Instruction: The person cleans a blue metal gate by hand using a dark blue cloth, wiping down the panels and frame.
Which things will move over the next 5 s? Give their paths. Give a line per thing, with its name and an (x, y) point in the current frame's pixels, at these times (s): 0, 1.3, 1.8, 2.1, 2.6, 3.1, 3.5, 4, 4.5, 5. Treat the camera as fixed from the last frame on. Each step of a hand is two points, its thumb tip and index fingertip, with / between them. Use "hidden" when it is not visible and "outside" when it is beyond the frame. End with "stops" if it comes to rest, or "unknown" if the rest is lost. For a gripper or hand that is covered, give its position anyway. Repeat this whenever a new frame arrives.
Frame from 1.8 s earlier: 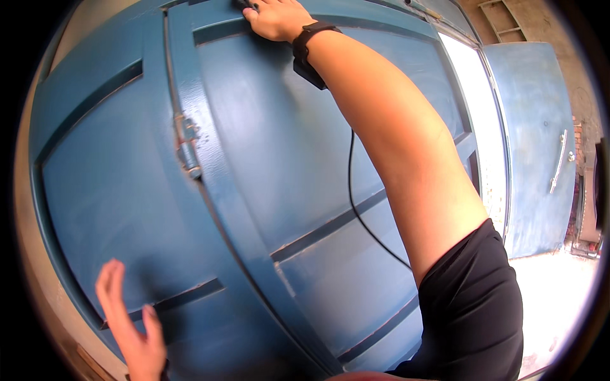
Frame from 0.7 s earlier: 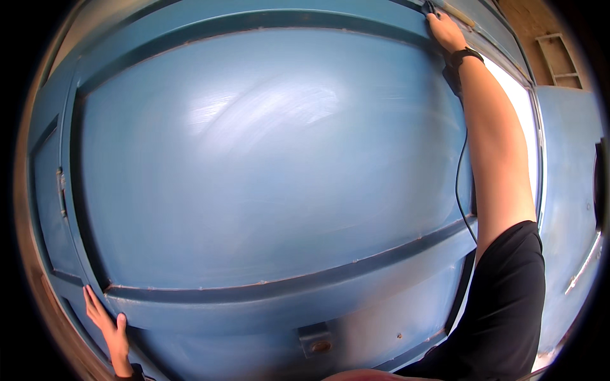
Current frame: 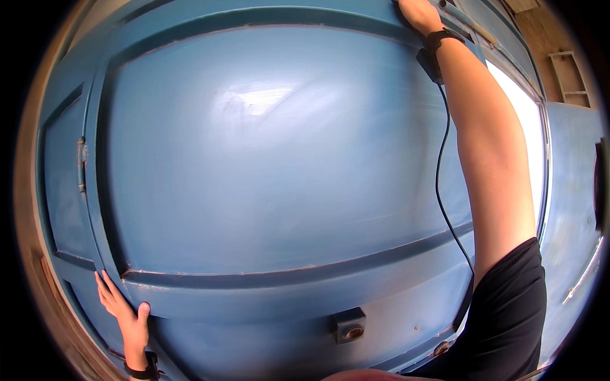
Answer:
dark blue cloth: (402, 11) (193, 8) (183, 11) (181, 22) (163, 16) (130, 130) hidden hidden hidden hidden
right hand: (398, 1)/(403, 6) outside outside (162, 17)/(183, 12) (160, 19)/(175, 12) (129, 101)/(132, 100) unknown

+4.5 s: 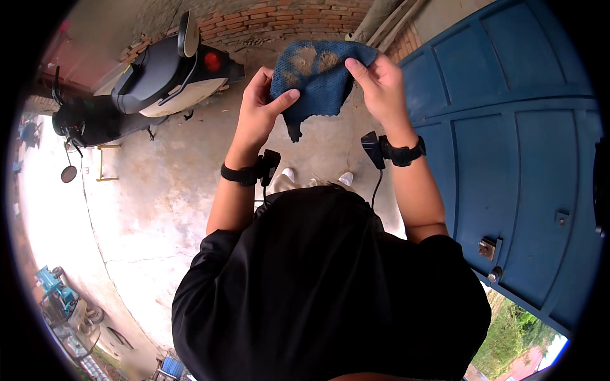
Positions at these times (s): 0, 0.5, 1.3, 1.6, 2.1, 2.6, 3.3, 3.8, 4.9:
dark blue cloth: (315, 80) (333, 88) (314, 78) (277, 113) (323, 113) (320, 78) (402, 108) (554, 143) hidden
left hand: (295, 88)/(288, 77) (293, 119)/(299, 97) (270, 95)/(296, 95) (250, 114)/(278, 110) (266, 101)/(283, 96) (294, 83)/(310, 81) (375, 102)/(394, 76) (554, 120)/(556, 132) unknown
right hand: (348, 60)/(344, 51) (364, 28)/(353, 35) (279, 106)/(284, 93) (241, 161)/(233, 148) (360, 59)/(358, 52) (306, 103)/(313, 88) (433, 112)/(431, 103) (538, 162)/(552, 167) unknown

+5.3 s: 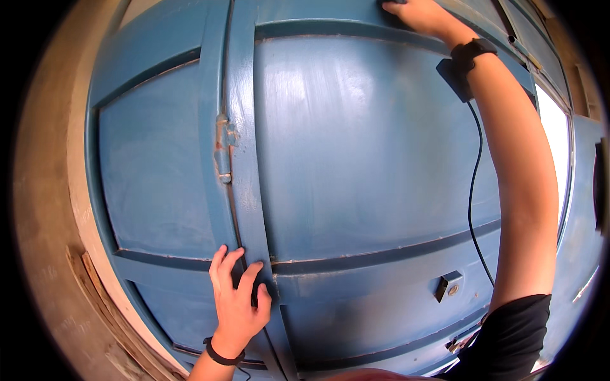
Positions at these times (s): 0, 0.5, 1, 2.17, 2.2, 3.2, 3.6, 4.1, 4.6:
dark blue cloth: (392, 10) (392, 18) (341, 6) (299, 6) (301, 7) (281, 2) outside (277, 3) (268, 19)
left hand: (257, 290)/(258, 267) (269, 299)/(256, 275) (278, 303)/(266, 277) (274, 328)/(267, 309) (275, 333)/(269, 315) outside outside outside outside
right hand: (382, 1)/(387, 4) outside/(396, 4) outside outside outside outside outside outside outside

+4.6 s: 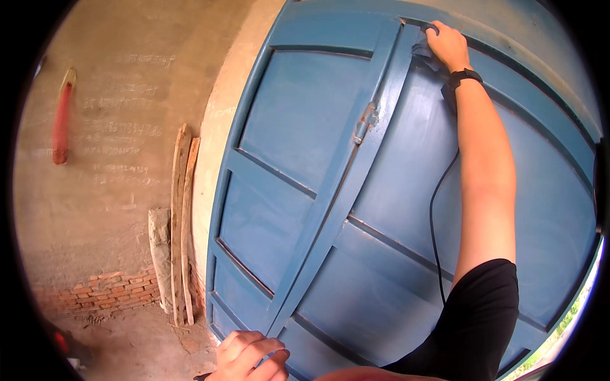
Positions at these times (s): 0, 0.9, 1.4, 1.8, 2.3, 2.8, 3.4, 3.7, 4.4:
dark blue cloth: (426, 50) (415, 58) (394, 189) outside outside outside outside outside (469, 363)
left hand: (285, 357)/(286, 355) outside/(287, 380) outside outside outside outside outside outside (464, 365)/(464, 359)
right hand: (428, 29)/(427, 24) (418, 36)/(413, 28) (403, 169)/(392, 152) outside/(337, 373) outside outside outside outside (466, 378)/(489, 363)

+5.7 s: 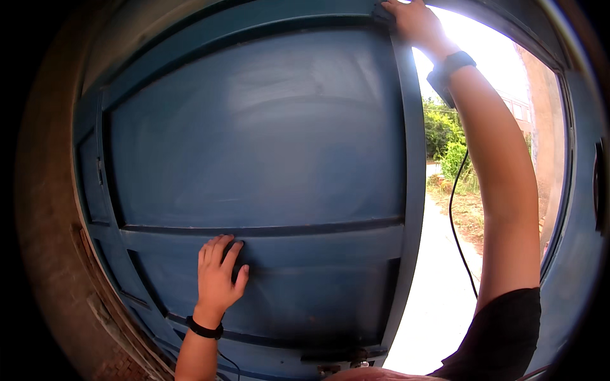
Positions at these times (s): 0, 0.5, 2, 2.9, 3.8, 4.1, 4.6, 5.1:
dark blue cloth: (384, 13) (395, 1) (122, 117) (120, 109) (121, 154) (123, 169) (139, 219) (143, 223)
left hand: (246, 267)/(238, 245) (268, 269)/(250, 239) (152, 269)/(132, 251) (153, 270)/(134, 250) (151, 270)/(133, 250) (149, 270)/(130, 250) stops
right hand: (394, 17)/(387, 13) (411, 6)/outside (125, 119)/(119, 114) (122, 107)/(118, 100) (124, 125)/(117, 125) (128, 167)/(116, 168) (147, 220)/(134, 223) (157, 231)/(141, 225)

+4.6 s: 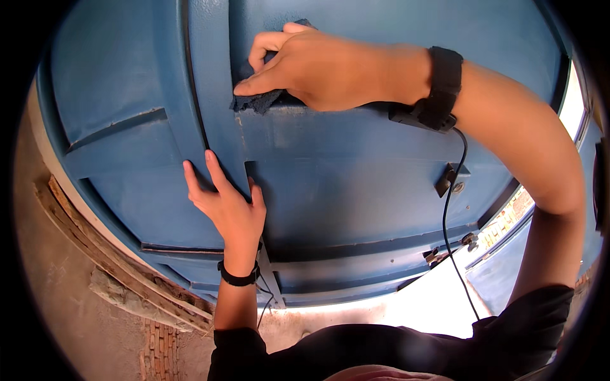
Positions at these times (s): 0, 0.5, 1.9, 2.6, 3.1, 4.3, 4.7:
dark blue cloth: (267, 81) (305, 88) (304, 88) (317, 96) (256, 100) (291, 122) (335, 128)
right hand: (296, 84)/(246, 92) (360, 109)/(306, 93) (345, 112)/(330, 106) (344, 107)/(323, 83) (291, 101)/(288, 94) (290, 142)/(268, 114) (285, 174)/(272, 133)

